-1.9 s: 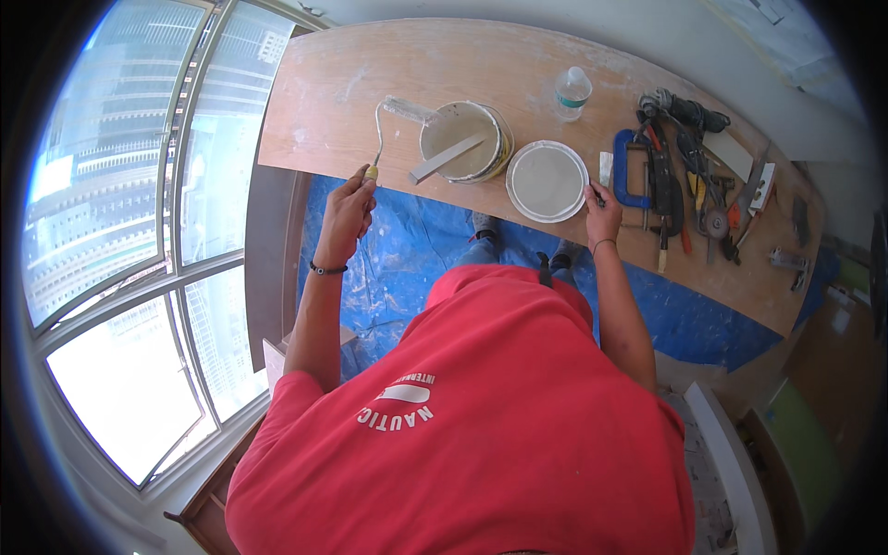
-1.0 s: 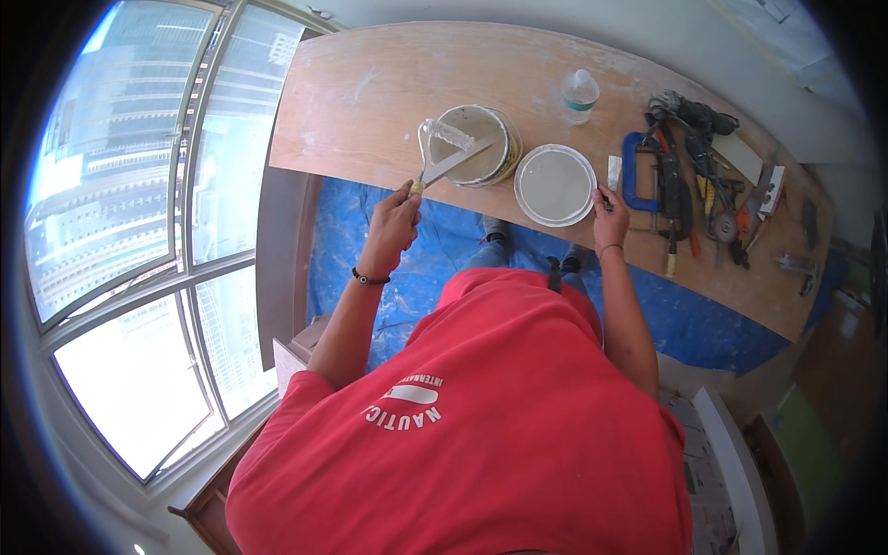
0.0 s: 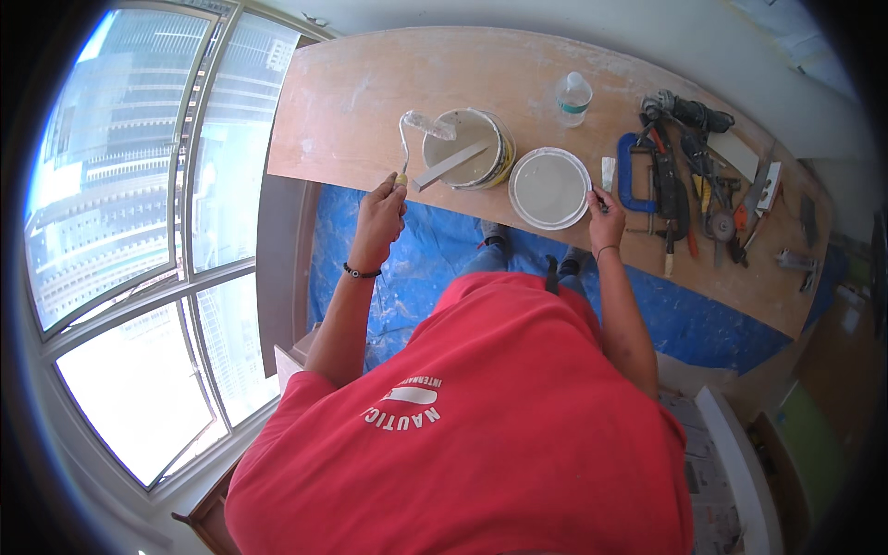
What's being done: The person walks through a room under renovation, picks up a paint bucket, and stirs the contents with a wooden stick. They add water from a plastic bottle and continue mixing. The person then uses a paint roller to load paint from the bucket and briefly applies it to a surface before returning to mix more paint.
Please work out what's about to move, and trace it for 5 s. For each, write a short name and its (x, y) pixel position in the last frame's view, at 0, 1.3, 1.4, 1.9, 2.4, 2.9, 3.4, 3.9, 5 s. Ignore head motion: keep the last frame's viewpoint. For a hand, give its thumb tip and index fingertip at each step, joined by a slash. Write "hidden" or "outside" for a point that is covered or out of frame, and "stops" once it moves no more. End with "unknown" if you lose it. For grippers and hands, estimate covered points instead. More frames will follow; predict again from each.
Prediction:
small paint roller with red and yellow handle: (405, 148) (394, 160) (401, 147) (405, 155) (382, 145) (547, 154) (667, 144) (690, 152) (733, 126)
small paintbrush with dark handle: (606, 187) (605, 187) (605, 186) (605, 187) (610, 185) (601, 176) (654, 165) (698, 191) (725, 165)
green and yellow paint can with clean white rim: (549, 189) (549, 189) (549, 189) (549, 189) (549, 189) (549, 189) (549, 189) (553, 185) (543, 161)
left hand: (404, 186)/(399, 176) (388, 191)/(394, 185) (397, 180)/(400, 172) (398, 188)/(399, 180) (393, 215)/(382, 188) (520, 225)/(517, 199) (525, 206)/(521, 191) (517, 214)/(525, 202) (479, 170)/(490, 169)
right hand: (589, 191)/(591, 187) (587, 191)/(591, 186) (588, 191)/(591, 186) (588, 190)/(591, 187) (591, 190)/(595, 185) (587, 197)/(573, 197) (609, 203)/(613, 192) (656, 219)/(656, 209) (681, 194)/(683, 172)

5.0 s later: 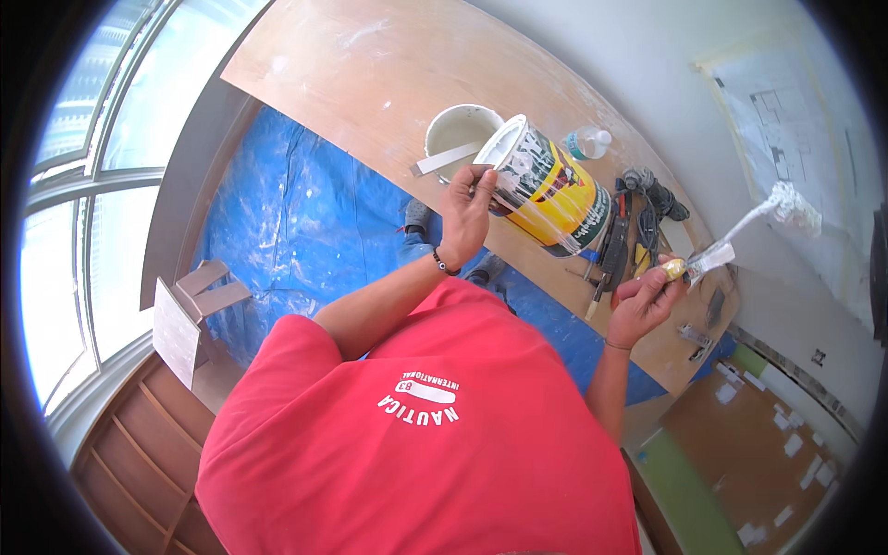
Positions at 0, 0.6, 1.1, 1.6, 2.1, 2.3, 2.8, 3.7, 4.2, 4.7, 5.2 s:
small paint roller with red and yellow handle: (721, 241) (724, 228) (735, 248) (734, 239) (734, 240) (735, 237) (741, 234) (748, 252) (746, 246) (743, 244) (732, 282)
small paintbrush with dark handle: (702, 264) (702, 251) (709, 263) (709, 258) (710, 257) (712, 256) (721, 251) (727, 266) (727, 260) (721, 261) (708, 295)
green and yellow paint can with clean white rim: (544, 187) (558, 188) (554, 185) (562, 187) (567, 190) (570, 189) (570, 189) (575, 191) (580, 194) (572, 202) (549, 193)
left hand: (491, 172)/(497, 174) (495, 166)/(502, 170) (486, 169)/(496, 172) (484, 169)/(499, 177) (488, 176)/(504, 186) (488, 178)/(506, 183) (489, 181)/(508, 186) (487, 182)/(508, 186) (492, 186)/(512, 191) (513, 196)/(521, 202) (539, 245)/(534, 221)
right hand: (662, 270)/(666, 252) (663, 258)/(668, 244) (668, 267)/(670, 254) (667, 262)/(673, 250) (672, 262)/(677, 250) (674, 261)/(679, 249) (681, 261)/(683, 248) (686, 271)/(689, 259) (687, 268)/(691, 256) (684, 267)/(688, 255) (671, 292)/(680, 282)

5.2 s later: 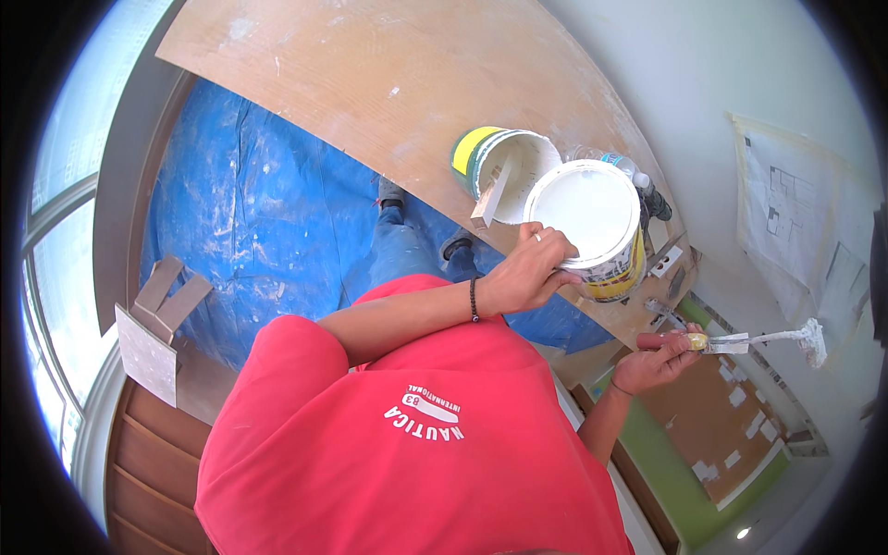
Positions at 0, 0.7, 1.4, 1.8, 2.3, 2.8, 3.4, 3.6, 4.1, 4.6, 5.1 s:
small paint roller with red and yellow handle: (742, 340) (698, 349) (620, 270) (618, 254) (575, 254) (591, 281) hidden hidden hidden hidden (562, 241)
small paintbrush with dark handle: (720, 345) (675, 357) (613, 292) (612, 258) (621, 268) (601, 245) (584, 233) stops
green and yellow paint can with clean white rim: (587, 225) (587, 259) (569, 243) stops
left hand: (574, 284)/(574, 261) (543, 291)/(554, 293) (535, 275)/(555, 266) (570, 303)/(585, 272) (520, 301)/(524, 279) (524, 311)/(536, 293) (551, 233)/(551, 228) (546, 230)/(542, 226) (558, 233)/(558, 228) (567, 246)/(569, 239) (544, 225)/(535, 217)
right hand: (692, 340)/(695, 324) (643, 347)/(643, 333) (587, 298)/(593, 287) (579, 280)/(587, 262) (601, 270)/(604, 257) (589, 246)/(587, 236) (574, 233)/(570, 225) stops

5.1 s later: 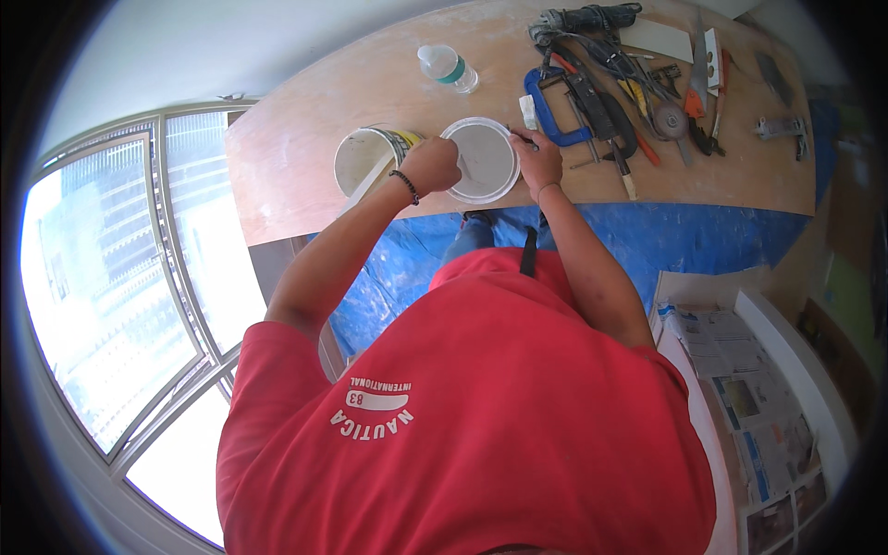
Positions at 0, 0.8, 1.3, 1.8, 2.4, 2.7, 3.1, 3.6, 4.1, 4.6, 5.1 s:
small paintbrush with dark handle: (531, 123) (533, 121) (571, 135) (581, 142) (587, 154) (588, 155) (585, 153) (580, 152) (590, 156) (599, 175) (576, 220)
clear plastic water bottle with teal label: (448, 68) (448, 68) (443, 58) (404, 93) (404, 116) (391, 126) (393, 131) (393, 128) (396, 108) (421, 72) (441, 69)
left hand: (450, 168)/(443, 168) (453, 102)/(424, 79) (461, 75)/(434, 51) (410, 109)/(449, 90) (446, 171)/(448, 114) (445, 171)/(431, 122) (446, 173)/(433, 129) (445, 168)/(436, 126) (408, 122)/(435, 102) (425, 85)/(421, 54) (442, 83)/(428, 55)
right hand: (512, 137)/(517, 133) (516, 137)/(521, 132) (552, 152)/(547, 153) (566, 156)/(556, 155) (572, 166)/(565, 164) (571, 166)/(565, 166) (568, 164)/(562, 165) (564, 165)/(558, 165) (574, 167)/(568, 166) (579, 188)/(583, 186) (557, 229)/(570, 232)

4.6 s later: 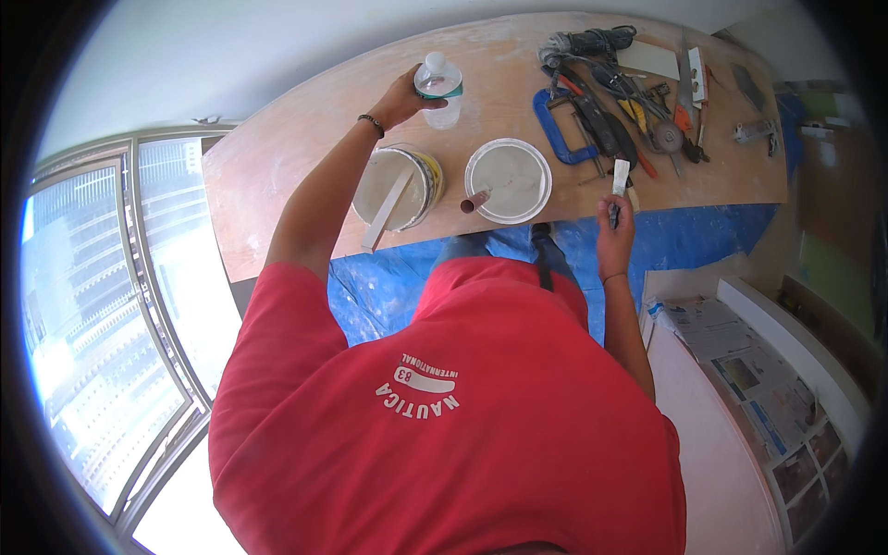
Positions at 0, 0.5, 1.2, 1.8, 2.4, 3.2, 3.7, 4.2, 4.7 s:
small paint roller with red and yellow handle: (480, 197) (480, 197) hidden hidden hidden (466, 191) (468, 216) (466, 215) (462, 233)
small paintbrush with dark handle: (617, 190) (603, 234) (573, 180) (562, 158) (564, 152) (558, 151) (565, 149) (561, 145) (560, 144)
left hand: (443, 103)/(437, 71) (454, 102)/(436, 73) (483, 200)/(480, 200) (478, 183)/(475, 183) (488, 171)/(494, 165) (453, 205)/(442, 202) (438, 257)/(432, 237) (449, 263)/(439, 255) (444, 281)/(431, 272)
right hand: (601, 203)/(602, 201) (587, 243)/(598, 244) (540, 192)/(554, 203) (537, 178)/(545, 182) (537, 173)/(545, 175) (532, 172)/(540, 174) (534, 170)/(549, 169) (537, 166)/(552, 170) (545, 164)/(562, 167)

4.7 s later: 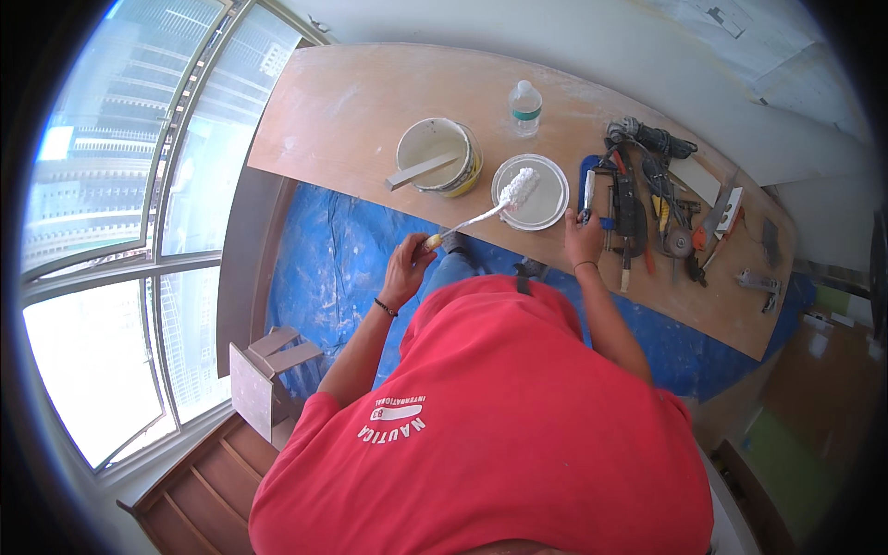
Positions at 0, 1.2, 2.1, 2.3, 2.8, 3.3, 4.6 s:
small paint roller with red and yellow handle: (469, 222) (384, 162) (363, 164) (381, 151) (381, 158) (362, 146) (389, 183)
small paintbrush with dark handle: (587, 200) (564, 198) (565, 197) (567, 199) (564, 195) (566, 193) (486, 183)
flat wooden stirring stick: (422, 171) (422, 171) (422, 171) (422, 171) (422, 171) (422, 171) (469, 177)
left hand: (431, 253)/(425, 239) (362, 204)/(363, 196) (341, 204)/(340, 194) (361, 191)/(358, 182) (362, 193)/(360, 188) (344, 180)/(339, 176) (375, 227)/(375, 209)
right hand: (566, 209)/(578, 221) (538, 201)/(551, 214) (540, 201)/(553, 213) (542, 202)/(554, 216) (539, 200)/(552, 214) (541, 199)/(553, 212) (463, 191)/(471, 179)

